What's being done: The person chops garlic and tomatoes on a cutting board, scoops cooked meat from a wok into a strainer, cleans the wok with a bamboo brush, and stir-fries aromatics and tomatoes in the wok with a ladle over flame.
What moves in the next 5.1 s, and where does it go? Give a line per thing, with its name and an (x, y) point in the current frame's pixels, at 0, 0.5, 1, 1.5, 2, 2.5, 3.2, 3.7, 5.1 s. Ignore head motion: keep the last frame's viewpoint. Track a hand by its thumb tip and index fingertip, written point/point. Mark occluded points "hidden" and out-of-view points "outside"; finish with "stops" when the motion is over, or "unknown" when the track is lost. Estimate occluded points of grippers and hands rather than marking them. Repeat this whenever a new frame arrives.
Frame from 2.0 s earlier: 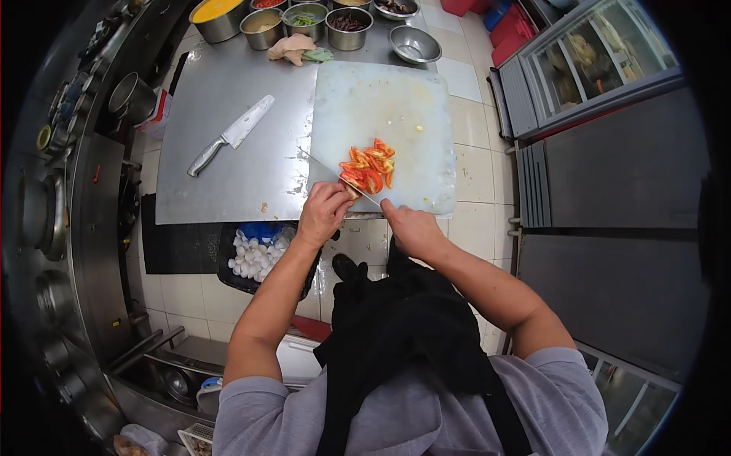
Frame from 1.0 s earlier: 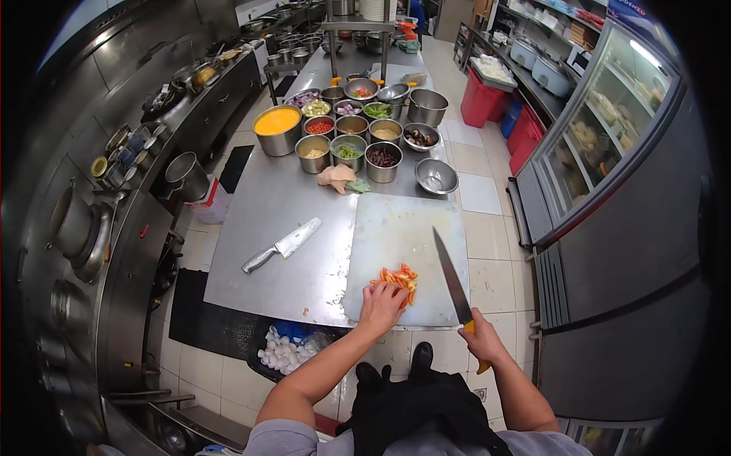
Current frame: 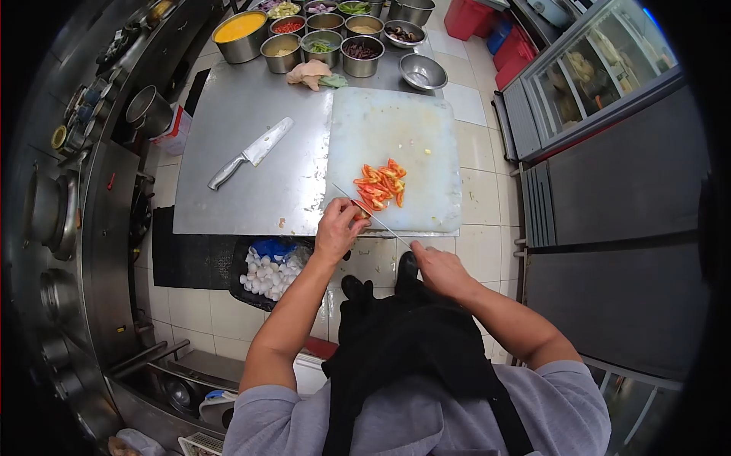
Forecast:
yellow-handled chef's knife: (386, 228) (377, 223) (374, 220) (439, 201) (398, 237) (444, 149) (401, 138) (399, 130) (399, 130)
sliced tomato pieces: (380, 185) (380, 185) (380, 185) (384, 183) (380, 163) (432, 76) (441, 68) (428, 74) (166, 193)
small steel bowl (for tomatoes): (423, 73) (423, 73) (423, 73) (423, 73) (423, 73) (423, 73) (423, 73) (427, 72) (162, 191)
left hand: (366, 225)/(358, 212) (359, 224)/(357, 217) (360, 224)/(357, 218) (393, 211)/(376, 175) (402, 171)/(393, 157) (446, 75)/(439, 65) (365, 142)/(360, 136) (326, 186)/(321, 178) (132, 344)/(132, 343)
right hand: (425, 262)/(417, 246) (418, 257)/(410, 242) (409, 256)/(407, 242) (445, 217)/(446, 219) (414, 233)/(415, 235) (468, 135)/(466, 140) (442, 153)/(437, 131) (437, 92)/(441, 83) (178, 217)/(185, 209)

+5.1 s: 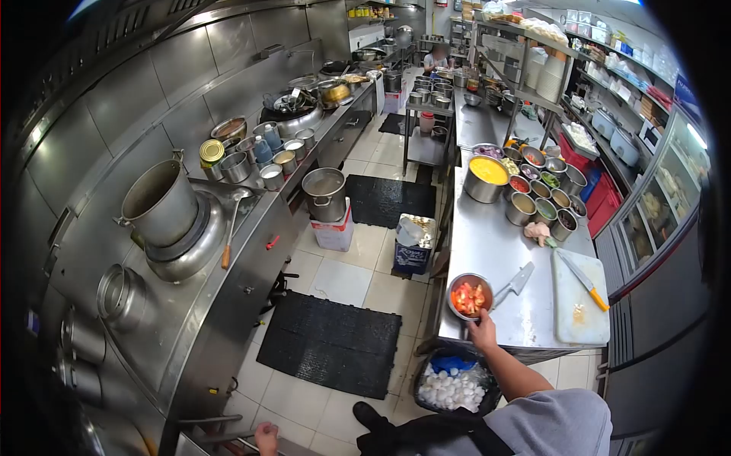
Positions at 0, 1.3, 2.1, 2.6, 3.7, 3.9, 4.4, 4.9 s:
sliced tomato pieces: (468, 299) (374, 172) (393, 97) (405, 73) (440, 64) (445, 63) hidden hidden
small steel bowl (for tomatoes): (469, 296) (374, 167) (392, 92) (405, 72) (451, 72) (445, 63) hidden hidden
bamboo wok brush: hidden hidden hidden (377, 67) (377, 67) (377, 67) (375, 65) (346, 60)
folded white cloth: hidden hidden hidden (370, 76) (370, 76) (370, 76) (368, 75) (368, 60)
left hand: (270, 426)/(267, 423) (297, 216)/(296, 219) (349, 127)/(351, 128) (378, 81)/(382, 82) (369, 70)/(363, 73) (372, 74)/(363, 75) (371, 75)/(365, 75) (368, 57)/(364, 62)
right hand: (469, 322)/(477, 317) (381, 195)/(387, 191) (400, 110)/(401, 108) (407, 85)/(410, 84) (453, 78)/(455, 78) (433, 68)/(436, 69) (378, 64)/(377, 66) (350, 57)/(347, 59)

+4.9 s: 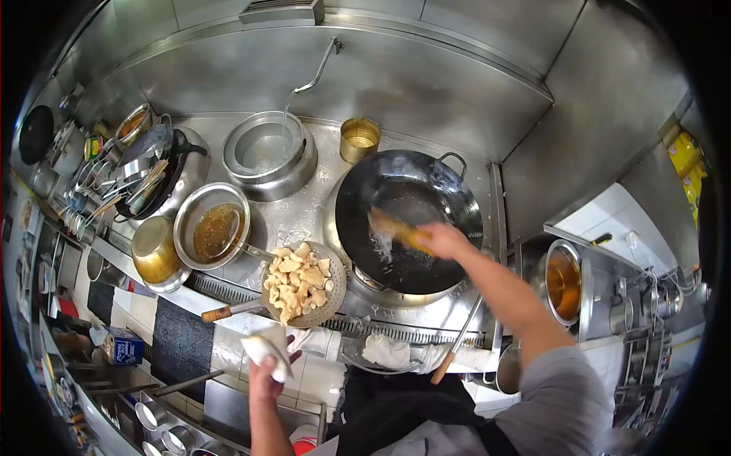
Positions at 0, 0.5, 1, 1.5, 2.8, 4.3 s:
large black wok: (409, 221) (406, 221) (406, 223) (389, 227) (399, 223) (410, 218)
bamboo wok brush: (402, 233) (439, 206) (465, 230) (458, 280) (608, 153) (392, 203)
folded white cloth: (267, 350) (361, 277) (355, 273) (330, 263) (360, 284) (389, 290)
left hand: (281, 352)/(276, 330) (375, 275)/(355, 271) (369, 273)/(357, 271) (342, 275)/(334, 262) (379, 287)/(368, 279) (393, 287)/(385, 286)
right hand: (422, 243)/(423, 232) (447, 219)/(449, 217) (467, 235)/(465, 224) (476, 292)/(472, 276) (590, 176)/(610, 159) (410, 216)/(416, 212)

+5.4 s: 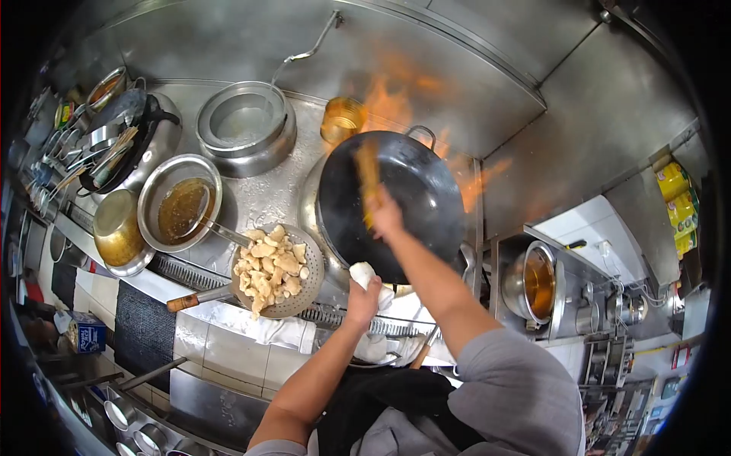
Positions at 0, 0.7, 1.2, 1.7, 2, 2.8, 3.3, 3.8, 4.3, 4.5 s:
bamboo wok brush: (369, 182) (428, 223) (413, 266) (362, 245) (501, 154) (387, 189) (397, 198) (517, 249) (458, 329) (457, 335)
folded white cloth: (367, 279) (369, 279) (365, 281) (369, 280) (369, 280) (373, 283) (373, 283) (306, 331) (290, 333) (290, 333)
left hand: (375, 277)/(369, 272) (376, 275)/(368, 275) (369, 274)/(372, 279) (382, 281)/(375, 278) (384, 282)/(373, 277) (384, 282)/(379, 279) (380, 282)/(379, 285) (308, 347)/(303, 326) (366, 387)/(359, 378) (413, 377)/(404, 372)
right hand: (381, 199)/(390, 187) (438, 226)/(440, 215) (425, 254)/(421, 241) (388, 254)/(387, 235) (496, 183)/(507, 173) (398, 209)/(407, 197) (406, 213)/(410, 210) (516, 270)/(527, 260) (461, 357)/(466, 345) (451, 376)/(450, 370)

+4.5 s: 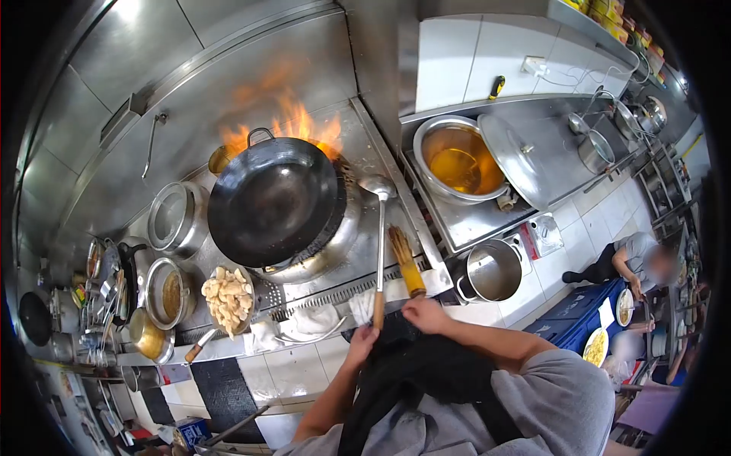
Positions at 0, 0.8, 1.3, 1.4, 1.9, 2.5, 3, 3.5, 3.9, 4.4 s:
long steel ladle with wooden handle: (380, 249) (496, 190) (485, 186) (463, 183) (342, 213) (303, 192) (334, 195) (366, 195) (350, 217) (305, 173)
small steel bowl (for garlic): hidden hidden hidden hidden hidden outside outside (227, 287) (257, 218) outside
chopped garlic: hidden hidden hidden hidden hidden outside outside (371, 408) (273, 229) (272, 237)
left hand: (377, 330)/(374, 328) (291, 283)/(290, 275) (277, 274)/(271, 263) (269, 289)/(263, 279) (287, 376)/(279, 369) outside outside (234, 319)/(205, 288) (243, 239)/(238, 207) outside
right hand: (405, 314)/(405, 307) (525, 278)/(530, 238) (492, 276)/(502, 235) (477, 282)/(483, 236) (371, 259)/(361, 224) (329, 235)/(321, 228) (397, 259)/(375, 235) (436, 251)/(419, 222) (436, 256)/(409, 228) (358, 223)/(341, 210)

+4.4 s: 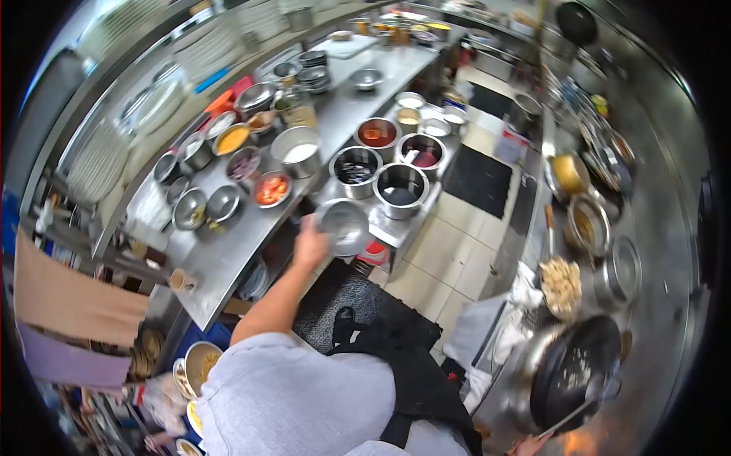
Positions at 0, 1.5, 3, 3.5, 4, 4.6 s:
sliced tomato pieces: (272, 190) (272, 190) (272, 190) (272, 190) (272, 190) (477, 224)
small steel bowl (for tomatoes): (272, 189) (272, 189) (272, 189) (272, 189) (272, 189) (477, 222)
long steel ladle with wooden handle: (574, 413) hidden (559, 390) (571, 400) (571, 418) (563, 410)
small steel bowl (for garlic): (340, 228) hidden (195, 242) hidden hidden hidden
chopped garlic: (577, 370) hidden hidden (574, 367) (586, 375) (596, 378)
chopped red onion: (243, 165) hidden (570, 358) (576, 373) (586, 371) (592, 374)

